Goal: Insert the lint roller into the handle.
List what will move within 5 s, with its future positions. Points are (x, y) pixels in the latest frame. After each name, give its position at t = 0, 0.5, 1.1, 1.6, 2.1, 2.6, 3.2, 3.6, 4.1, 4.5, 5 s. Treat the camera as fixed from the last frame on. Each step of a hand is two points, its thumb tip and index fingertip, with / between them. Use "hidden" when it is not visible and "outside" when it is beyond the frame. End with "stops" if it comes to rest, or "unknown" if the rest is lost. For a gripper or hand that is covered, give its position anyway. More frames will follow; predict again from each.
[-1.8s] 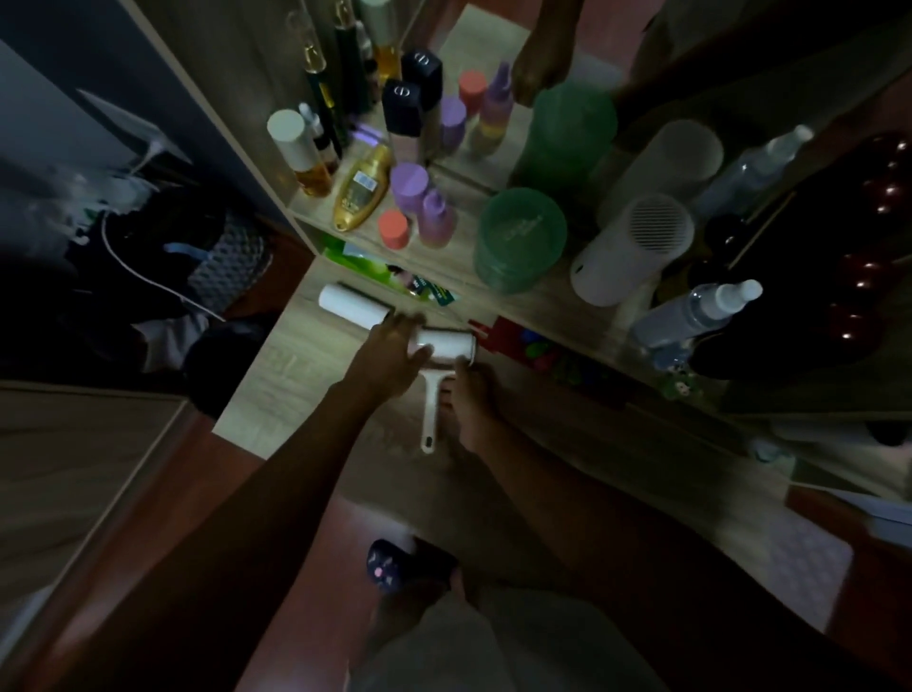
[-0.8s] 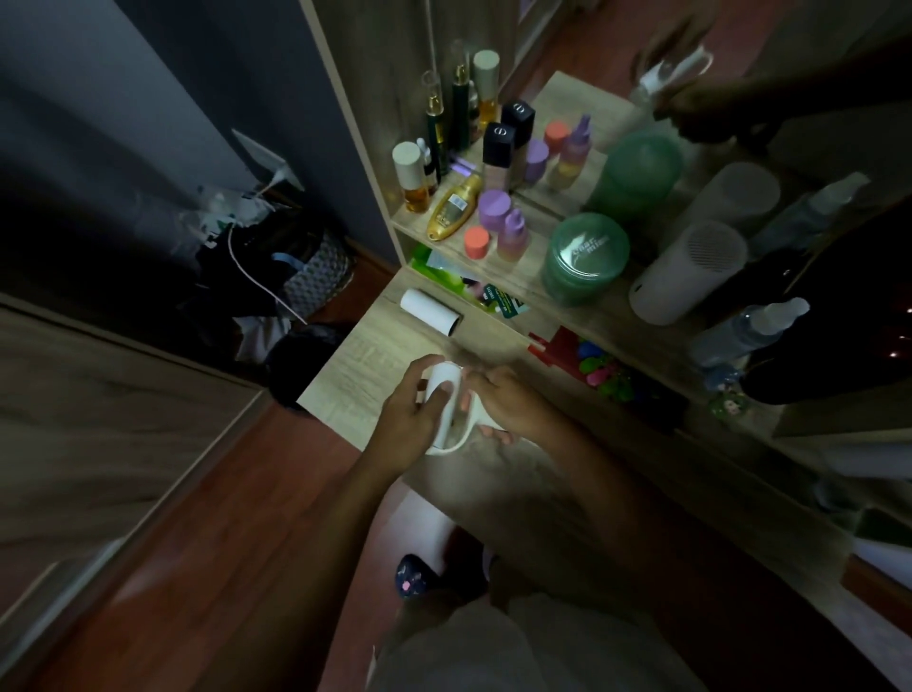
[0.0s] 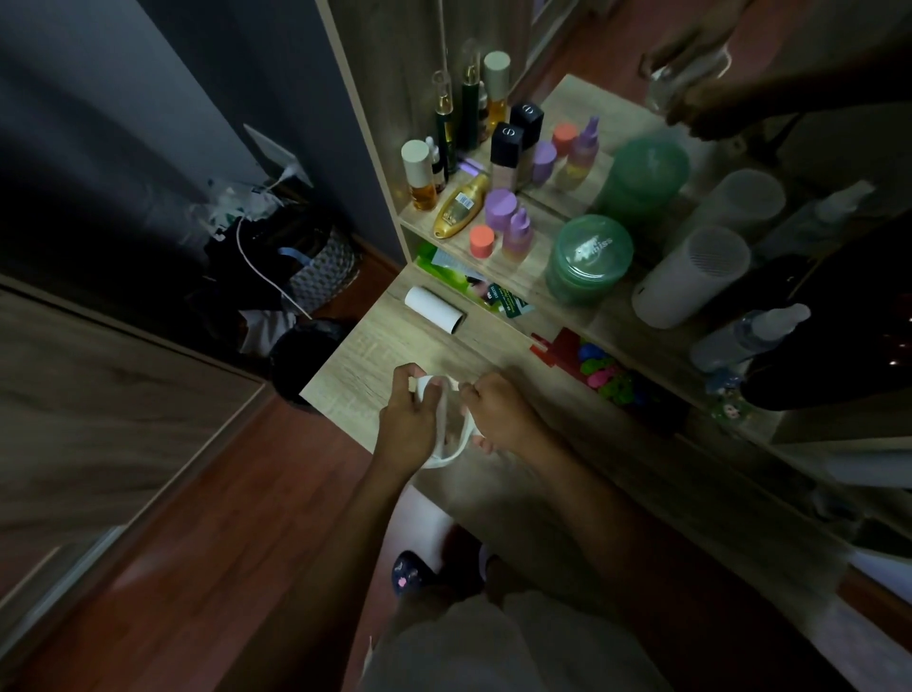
white lint roller handle: (470, 424) (479, 413) (500, 413) (505, 419) (514, 416) (509, 383) stops
thin white lint roll: (433, 411) (445, 402) (434, 386) (439, 401) (445, 404) (450, 412) (431, 391) (425, 381) (422, 368) stops
round white end cap: hidden hidden hidden hidden hidden (459, 372) (471, 345) stops
round white end cap: hidden hidden hidden hidden hidden hidden (434, 420) (434, 403) (442, 388) (447, 382) (451, 382)
left hand: (435, 379)/(429, 375) (449, 367)/(441, 362) (436, 349)/(425, 344) (445, 362)/(435, 358) (454, 361)/(447, 356) (458, 373)/(459, 362) (422, 357)/(428, 362) (408, 348)/(412, 357) (398, 339)/(399, 343) stops
right hand: (466, 389)/(477, 408) (453, 405)/(481, 376) (500, 386)/(499, 409) (491, 395)/(497, 422) (497, 388)/(500, 402) (468, 376)/(462, 380) (480, 353)/(477, 357) (476, 354)/(475, 356) (456, 371)/(459, 363) (437, 392)/(458, 377) (440, 391)/(459, 383)

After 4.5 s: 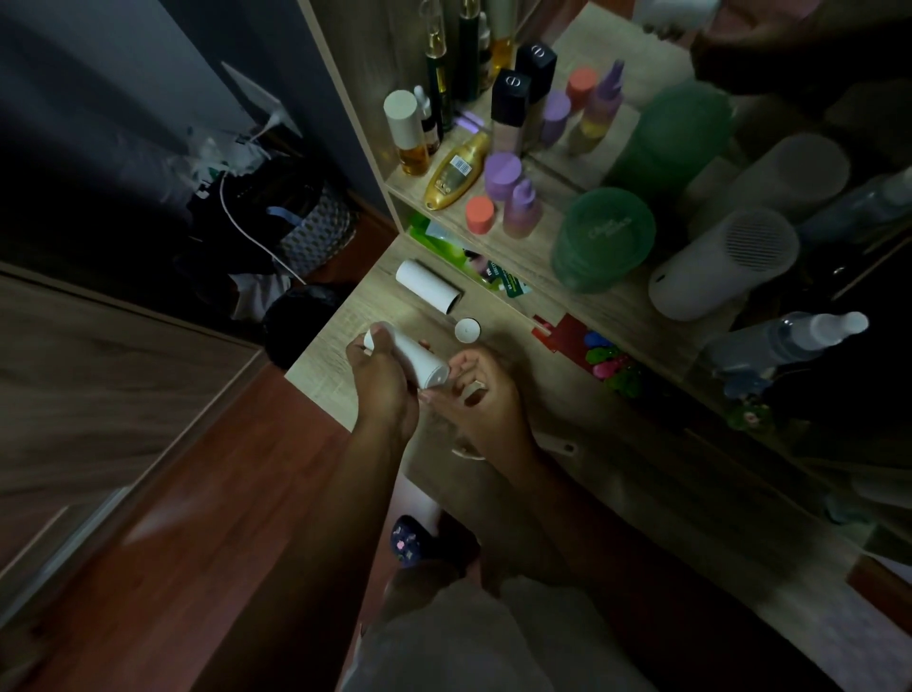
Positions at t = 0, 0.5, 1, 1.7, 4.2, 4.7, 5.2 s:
thin white lint roll: (409, 355) (411, 354) (411, 348) (414, 350) hidden (323, 362) (329, 346)
round white end cap: (437, 377) (441, 377) (443, 373) (470, 359) hidden hidden (484, 351)
right hand: (426, 390)/(450, 371) (428, 390)/(451, 378) (437, 388)/(458, 369) (472, 368)/(484, 358) unknown

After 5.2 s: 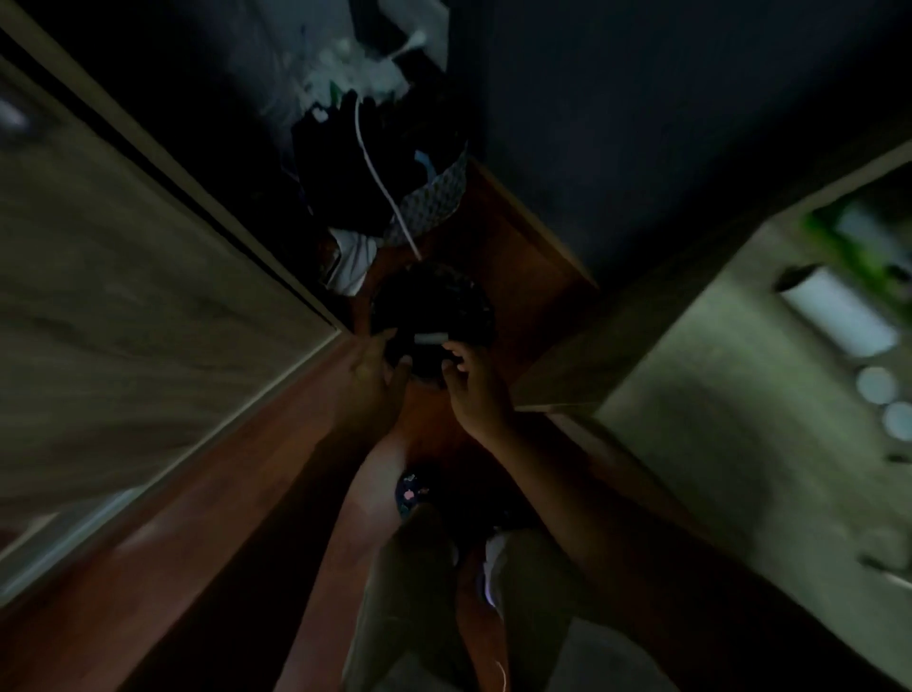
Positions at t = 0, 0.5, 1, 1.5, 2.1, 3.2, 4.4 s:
thick white lint roll: (841, 311) (841, 311) (822, 312) (822, 400) outside outside outside
round white end cap: (876, 385) (876, 385) (876, 385) (843, 381) outside outside hidden
round white end cap: (898, 421) (898, 421) (898, 421) hidden hidden hidden (869, 426)
left hand: (404, 357)/(393, 330) (821, 340)/(792, 290) (789, 366)/(815, 319) (853, 438)/(789, 378) outside outside outside
right hand: (446, 363)/(443, 345) (891, 383)/(895, 357) outside/(909, 386) (843, 403)/(842, 372) outside outside (885, 432)/(883, 414)

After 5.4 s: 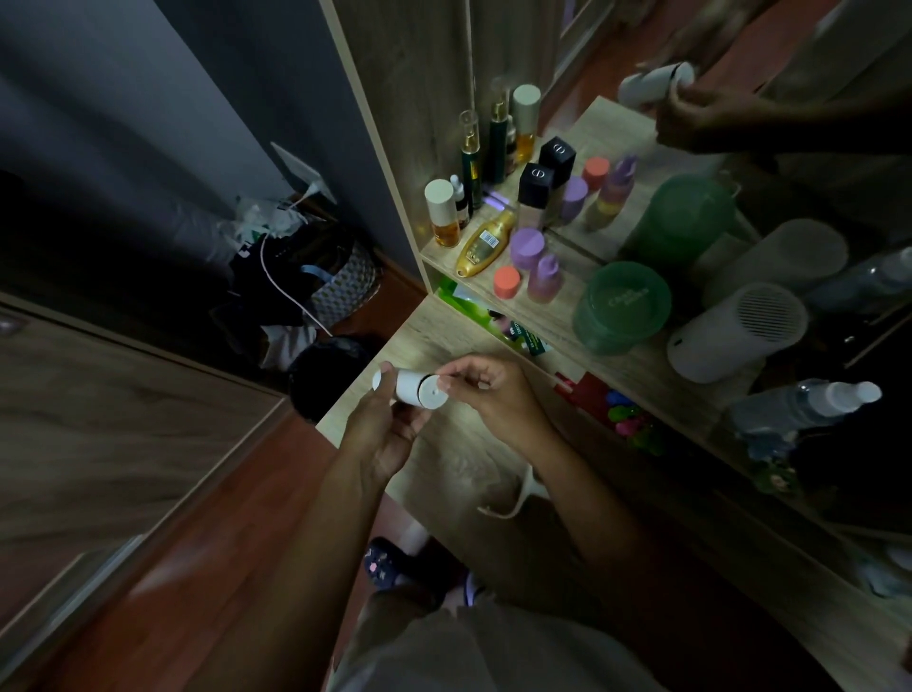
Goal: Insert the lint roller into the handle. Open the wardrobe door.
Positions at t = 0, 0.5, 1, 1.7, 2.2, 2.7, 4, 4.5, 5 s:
white lint roller handle: (530, 485) (530, 485) (530, 485) (523, 473) (503, 404) (504, 401) (504, 413) (302, 422) outside
thick white lint roll: (409, 387) (414, 382) (413, 373) (411, 383) (432, 391) (445, 395) (463, 402) (292, 393) outside
round white end cap: (433, 391) (441, 391) (443, 388) (441, 404) (454, 428) hidden hidden hidden hidden
left hand: (392, 364)/(413, 378) (405, 366)/(415, 371) (410, 360)/(401, 355) (411, 371)/(401, 362) (430, 378)/(425, 358) (447, 386)/(441, 357) (472, 399)/(452, 335) (296, 387)/(292, 329) outside
right hand: (440, 381)/(441, 374) (446, 383)/(453, 378) (487, 401)/(490, 404) (513, 431)/(520, 461) (489, 350)/(513, 392) (486, 342)/(509, 386) (496, 355)/(508, 390) (352, 400)/(368, 397) outside

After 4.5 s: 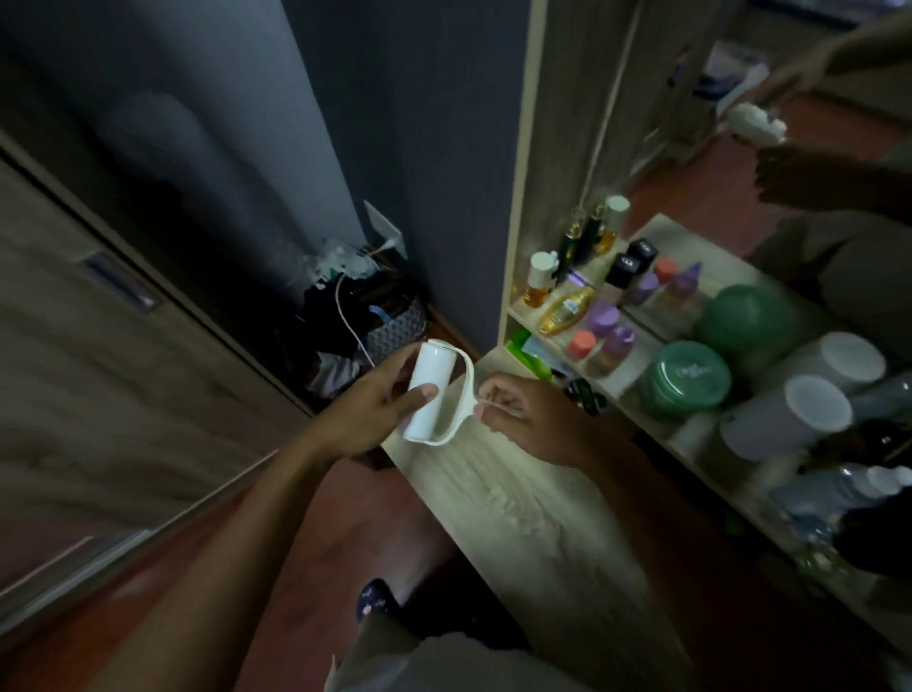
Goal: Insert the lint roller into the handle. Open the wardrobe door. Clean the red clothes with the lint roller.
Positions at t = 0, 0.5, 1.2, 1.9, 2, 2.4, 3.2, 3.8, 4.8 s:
white lint roller handle: (470, 402) (160, 285) (1, 215) outside outside outside outside outside outside
thick white lint roll: (428, 391) (170, 249) (58, 203) outside outside outside outside outside outside
wooden sliding wardrobe door: (107, 407) (107, 407) outside outside outside outside outside outside outside
left hand: (434, 387)/(436, 342) (131, 254)/(140, 239) (78, 267)/(79, 282) (65, 279)/(54, 298) (39, 289)/(28, 311) outside outside outside outside
right hand: (476, 406)/(484, 408) (202, 300)/(223, 288) (75, 238)/(99, 246) (10, 237)/(31, 235) outside/(9, 240) outside outside outside outside

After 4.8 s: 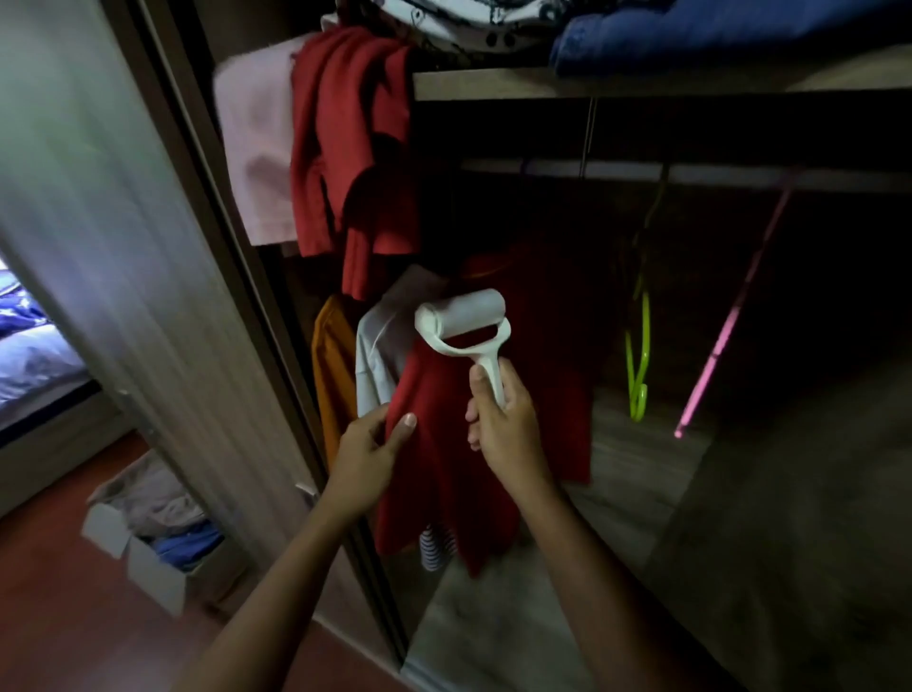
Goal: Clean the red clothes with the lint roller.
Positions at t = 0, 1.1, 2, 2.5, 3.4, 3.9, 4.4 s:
white lint roller handle: (486, 355) (472, 396) (507, 363) (455, 522) (467, 473) (544, 341) (469, 495)
thick white lint roll: (462, 314) (439, 360) (485, 326) (422, 512) (417, 472) (519, 313) (433, 475)
red short-sleeved shirt: (492, 392) (432, 403) (422, 405) (426, 401) stops
left hand: (412, 413)/(424, 413) (368, 413)/(368, 416) (365, 416)/(369, 415) (359, 416)/(362, 412) (358, 420)/(365, 416) (371, 432)/(378, 431) (370, 434)/(376, 430)
right hand: (474, 366)/(467, 379) (461, 423)/(462, 422) (495, 388)/(494, 402) (458, 541)/(460, 548) (481, 482)/(467, 496) (554, 344)/(530, 353) (479, 499)/(465, 514)

